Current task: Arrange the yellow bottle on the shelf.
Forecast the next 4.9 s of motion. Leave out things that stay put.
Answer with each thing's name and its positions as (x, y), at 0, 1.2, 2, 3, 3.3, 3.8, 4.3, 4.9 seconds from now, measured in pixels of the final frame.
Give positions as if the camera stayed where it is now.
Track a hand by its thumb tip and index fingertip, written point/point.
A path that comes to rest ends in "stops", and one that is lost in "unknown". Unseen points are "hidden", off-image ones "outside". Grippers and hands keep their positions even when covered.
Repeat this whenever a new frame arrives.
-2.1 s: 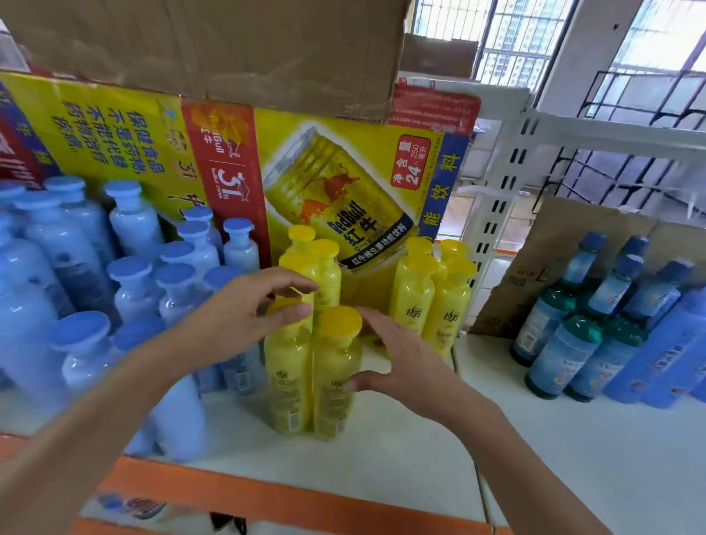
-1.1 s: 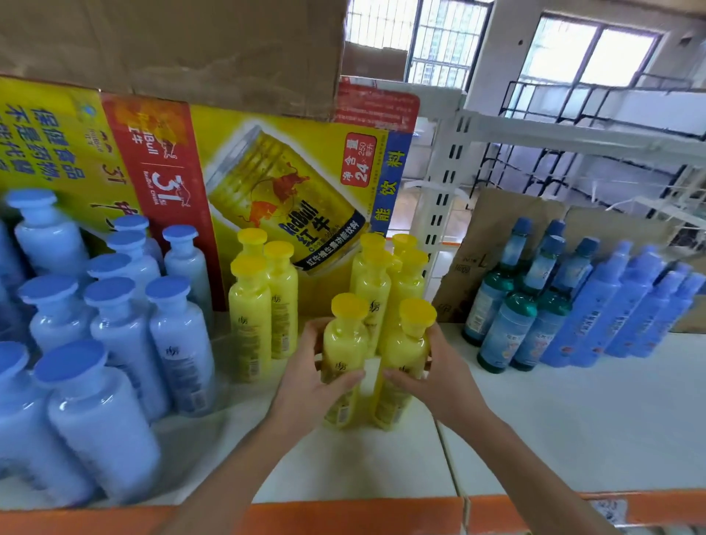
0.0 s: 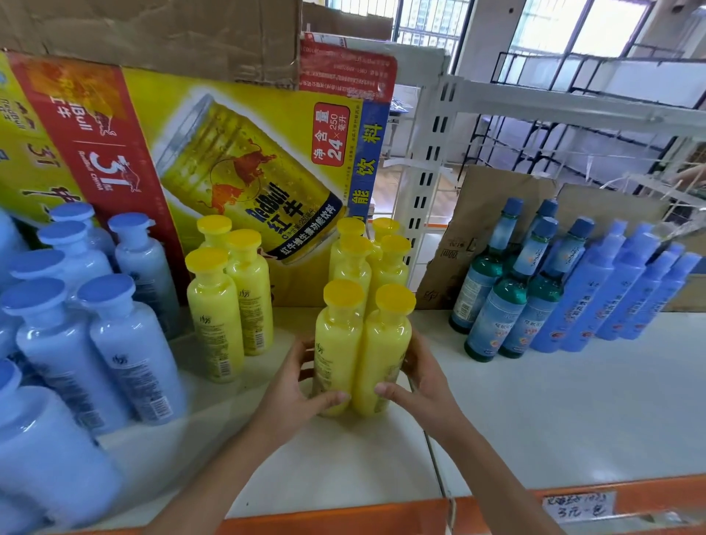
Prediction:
yellow shampoo bottle: (338, 346) (337, 344) (342, 336) (355, 319) (353, 319) (355, 317) stops
yellow shampoo bottle: (382, 350) (382, 347) (386, 337) (393, 319) stops
left hand: (354, 395)/(330, 339) (349, 398)/(324, 346) (350, 384)/(335, 333) (369, 373)/(340, 301) (371, 373)/(347, 316) (363, 367)/(335, 297) (357, 359)/(335, 305) (364, 356)/(340, 316)
right hand: (365, 384)/(387, 321) (365, 382)/(381, 344) (364, 385)/(388, 340) (373, 368)/(378, 314) (366, 362)/(378, 312) (365, 368)/(381, 317) (373, 365)/(388, 317) (375, 366)/(391, 311)

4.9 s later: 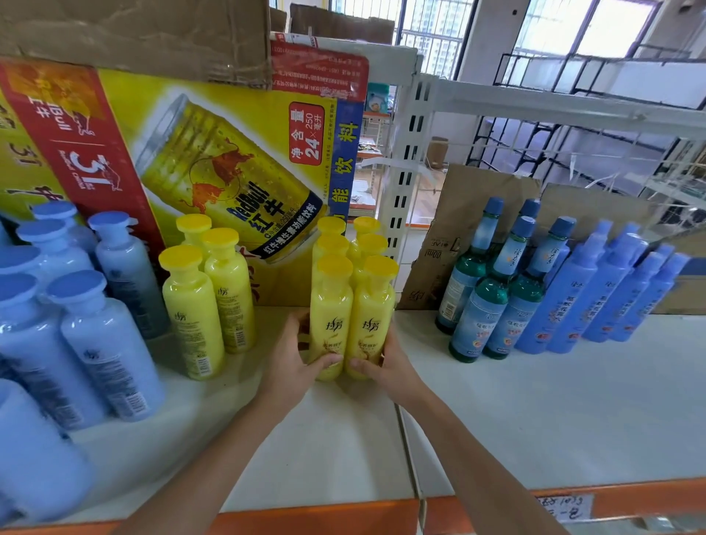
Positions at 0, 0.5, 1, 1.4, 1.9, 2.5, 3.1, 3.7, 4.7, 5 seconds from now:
yellow shampoo bottle: (371, 317) (371, 317) (371, 316) (371, 317) (384, 281) stops
yellow shampoo bottle: (193, 313) (193, 313) (193, 313) (193, 313) (193, 313) (190, 318) (193, 328) (276, 367) (326, 364) (320, 360)
yellow shampoo bottle: (229, 290) (229, 290) (229, 290) (229, 290) (229, 290) (227, 295) (243, 312) (334, 364) (374, 362) (367, 357)
left hand: (343, 354)/(319, 314) (339, 356)/(322, 312) (342, 351)/(318, 305) (339, 355)/(312, 303) (261, 273)/(268, 235) (194, 267)/(188, 235) (203, 272)/(198, 237) (295, 323)/(306, 279) (367, 372)/(318, 304) (358, 389)/(319, 336)
right hand: (356, 365)/(373, 310) (356, 364)/(371, 313) (355, 365)/(368, 320) (353, 369)/(373, 307) (358, 282)/(367, 212) (218, 255)/(198, 219) (228, 269)/(214, 234) (327, 317)/(309, 277) (363, 376)/(370, 313) (361, 416)/(362, 358)

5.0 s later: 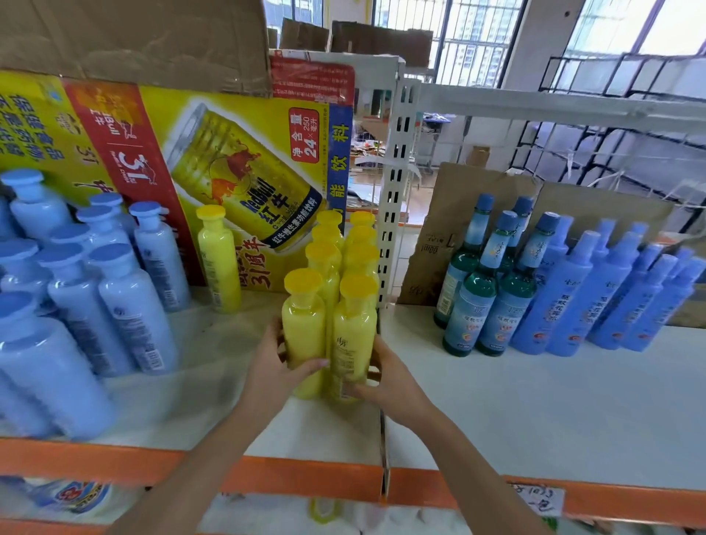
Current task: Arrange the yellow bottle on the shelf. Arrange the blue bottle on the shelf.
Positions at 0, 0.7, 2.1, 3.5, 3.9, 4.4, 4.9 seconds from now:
yellow shampoo bottle: (304, 333) (312, 333) (316, 327) (318, 324) (320, 324) (320, 324) (313, 327)
left hand: (333, 360)/(302, 310) (321, 368)/(308, 329) (329, 368)/(306, 316) (328, 360)/(309, 313) (334, 362)/(310, 310) (320, 364)/(299, 301) (323, 292)/(328, 258)
right hand: (339, 388)/(346, 336) (330, 388)/(354, 342) (325, 374)/(366, 323) (334, 365)/(357, 324) (340, 367)/(357, 325) (342, 354)/(373, 292) (357, 294)/(356, 255)

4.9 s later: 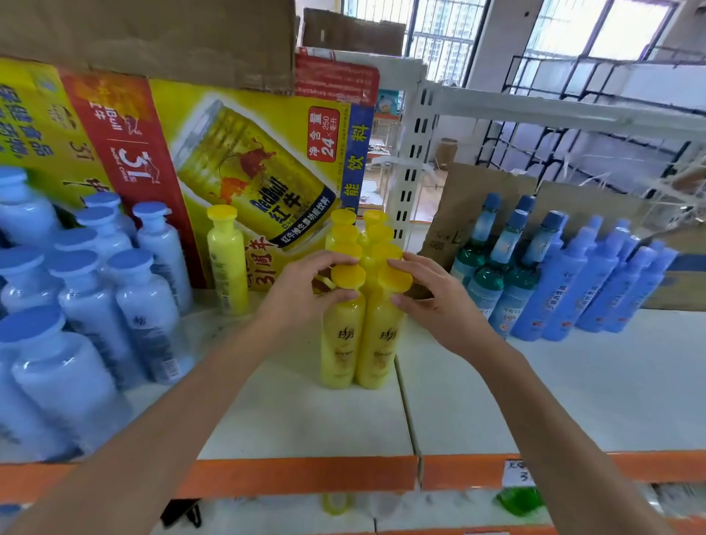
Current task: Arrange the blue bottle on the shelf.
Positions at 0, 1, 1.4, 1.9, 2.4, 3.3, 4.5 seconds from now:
yellow shampoo bottle: (342, 328) (351, 290) stops
yellow shampoo bottle: (227, 261) (227, 261) (229, 266) (230, 267) (247, 285) (329, 360) (342, 362)
left hand: (357, 293)/(359, 259) (350, 277)/(355, 241) (257, 217)/(257, 199) (236, 222)/(242, 207) (255, 236)/(265, 217) (348, 325)/(372, 306) (373, 333)/(375, 303)
right hand: (389, 294)/(384, 255) (384, 282)/(386, 232) (319, 242)/(314, 194) (294, 241)/(287, 200) (307, 250)/(303, 210) (370, 336)/(364, 291) (313, 391)/(352, 339)

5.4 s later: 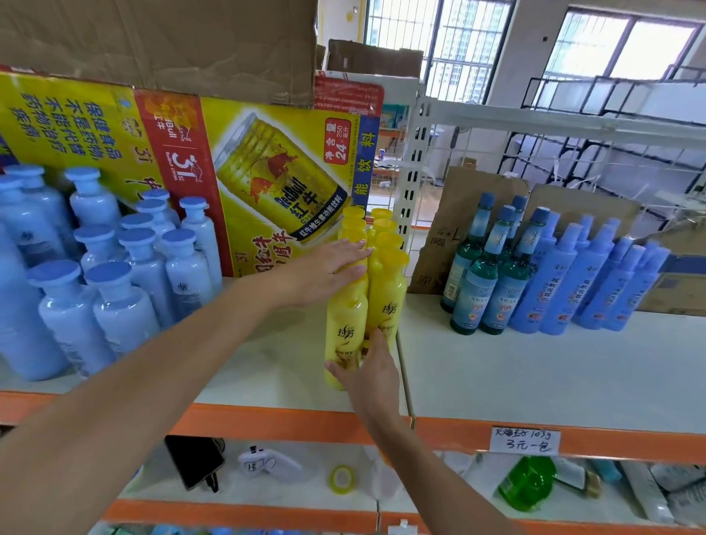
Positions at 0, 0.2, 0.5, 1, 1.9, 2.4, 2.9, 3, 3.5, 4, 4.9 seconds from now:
left hand: (365, 266)/(374, 246) (365, 264)/(373, 245) (364, 265)/(372, 247) (365, 266)/(372, 246) (333, 266)/(350, 282) (336, 289)/(358, 301) (337, 296)/(361, 308) (339, 295)/(364, 309) (328, 286)/(335, 285) (340, 282)/(339, 266) (343, 283)/(344, 265)
right hand: (324, 359)/(359, 331) (327, 357)/(364, 329) (328, 359)/(360, 337) (331, 359)/(363, 338) (328, 360)/(355, 334) (329, 357)/(354, 332) (328, 359)/(356, 331) (327, 358)/(357, 331) (330, 359)/(359, 325) (336, 349)/(359, 320) (336, 350)/(361, 318)

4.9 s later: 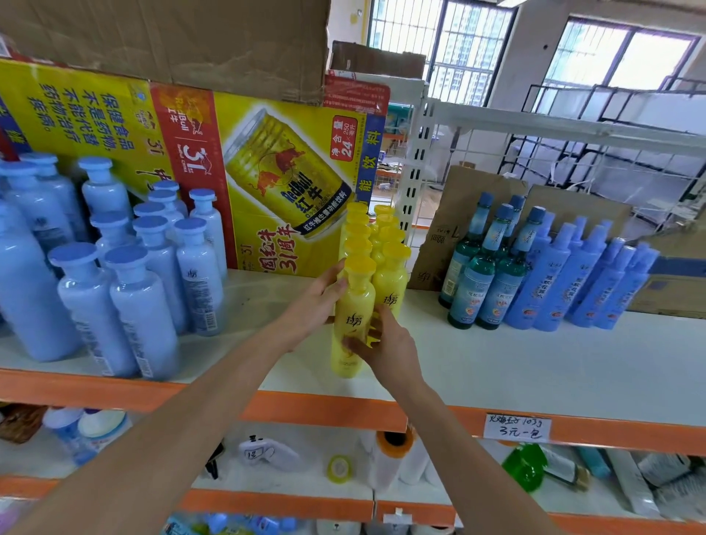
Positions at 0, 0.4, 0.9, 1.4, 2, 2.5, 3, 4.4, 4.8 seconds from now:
light blue shampoo bottle: (143, 313) (143, 313) (143, 313) (143, 313) (143, 313) (143, 313) (115, 310) (270, 232) (272, 233)
light blue shampoo bottle: (200, 277) (200, 277) (200, 277) (200, 277) (200, 277) (200, 277) (190, 275) (307, 245) (305, 240)
left hand: (348, 273)/(349, 256) (347, 276)/(352, 259) (348, 278)/(362, 266) (350, 278)/(358, 273) (311, 247)/(318, 223) (159, 236)/(168, 216) (141, 270)/(164, 248) (284, 211)/(295, 202) (289, 210)/(299, 202)
right hand: (339, 337)/(364, 308) (341, 333)/(363, 309) (341, 332)/(363, 310) (341, 333)/(363, 310) (359, 284)/(380, 236) (237, 245)/(237, 200) (186, 243)/(180, 216) (317, 219)/(302, 207) (293, 211)/(299, 198)

